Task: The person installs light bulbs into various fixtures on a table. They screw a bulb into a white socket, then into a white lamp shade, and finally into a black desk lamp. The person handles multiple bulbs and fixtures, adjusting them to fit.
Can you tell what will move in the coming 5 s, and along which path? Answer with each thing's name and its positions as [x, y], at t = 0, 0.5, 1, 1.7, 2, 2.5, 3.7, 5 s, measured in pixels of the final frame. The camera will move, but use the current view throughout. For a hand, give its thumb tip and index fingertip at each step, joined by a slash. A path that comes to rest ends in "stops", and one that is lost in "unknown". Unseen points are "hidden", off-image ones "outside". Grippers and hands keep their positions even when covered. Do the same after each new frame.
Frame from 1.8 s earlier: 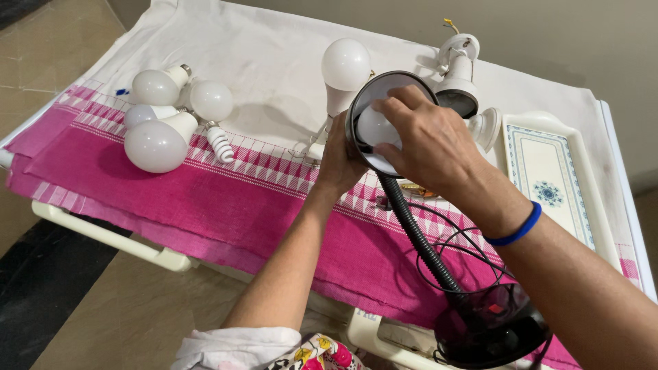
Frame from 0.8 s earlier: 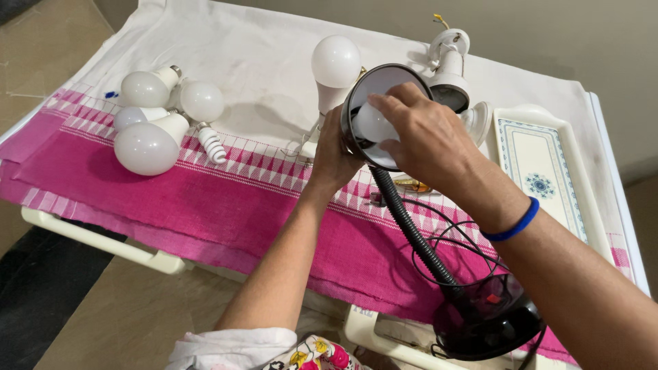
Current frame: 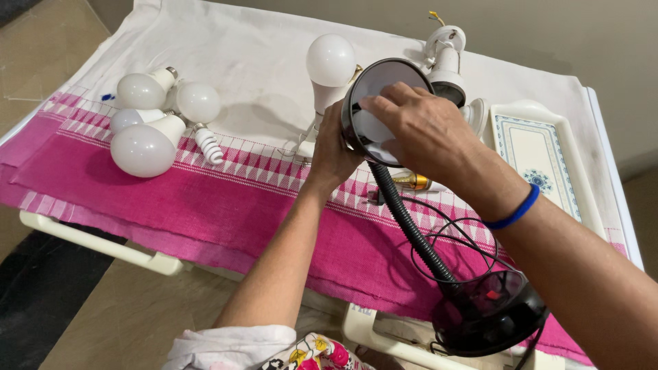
left hand: [380, 142]/[355, 97] [379, 148]/[353, 102] [374, 147]/[349, 103] [346, 121]/[348, 108] [374, 152]/[351, 106] [376, 152]/[350, 106] stops
right hand: [378, 146]/[371, 93] [377, 140]/[373, 92] [368, 134]/[380, 94] [361, 135]/[375, 95] [362, 129]/[379, 95] [356, 123]/[377, 94] [357, 120]/[394, 124] [381, 146]/[355, 118]

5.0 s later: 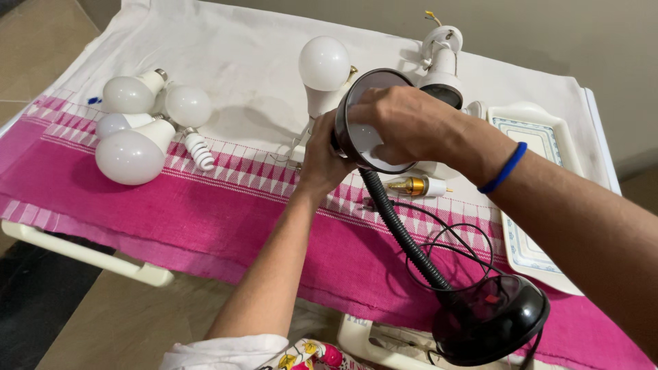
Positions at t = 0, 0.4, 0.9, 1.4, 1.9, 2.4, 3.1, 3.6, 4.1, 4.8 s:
black gooseneck desk lamp: [394, 223] [394, 221] [420, 234] [424, 238] [344, 199] [285, 165] [253, 125] [274, 133] [236, 124] [214, 129]
small white light bulb: [363, 132] [368, 121] [397, 114] [375, 110] [256, 22] [256, 19] hidden hidden hidden hidden
left hand: [374, 160]/[349, 110] [378, 157]/[350, 106] [385, 151]/[391, 155] [384, 147]/[393, 152] [296, 89]/[301, 91] [274, 64]/[226, 32] [288, 181]/[276, 171] [289, 177]/[279, 173] [258, 169]/[247, 166] [253, 176]/[233, 170]
right hand: [378, 149]/[351, 121] [361, 142]/[361, 105] [390, 138]/[396, 86] [419, 156]/[473, 77] [339, 34]/outside [342, 38]/outside [349, 88]/[342, 87] [378, 156]/[382, 140] [334, 189]/[332, 178] [321, 191]/[325, 174]

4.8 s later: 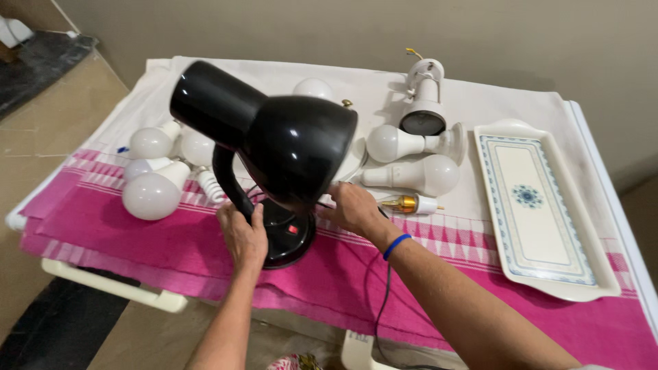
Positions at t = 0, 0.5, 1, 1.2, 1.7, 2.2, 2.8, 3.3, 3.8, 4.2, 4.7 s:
white tray with blue pattern: [526, 196] [526, 196] [526, 196] [532, 194] [606, 174] [212, 79] [89, 180] [137, 158] [131, 156] stops
left hand: [261, 205]/[243, 201] [267, 220]/[220, 212] [492, 240]/[459, 212] [504, 243]/[488, 232] [570, 276]/[541, 208] [62, 239]/[66, 146] [39, 242]/[45, 222] [82, 215]/[72, 205] [231, 248]/[227, 231] [343, 345]/[340, 325] outside
right hand: [323, 214]/[326, 198] [371, 230]/[368, 215] [572, 223]/[597, 200] [575, 235]/[587, 227] outside [262, 133]/[262, 82] [118, 243]/[124, 225] [139, 263]/[155, 230] [253, 302]/[270, 280] outside/[362, 345] outside

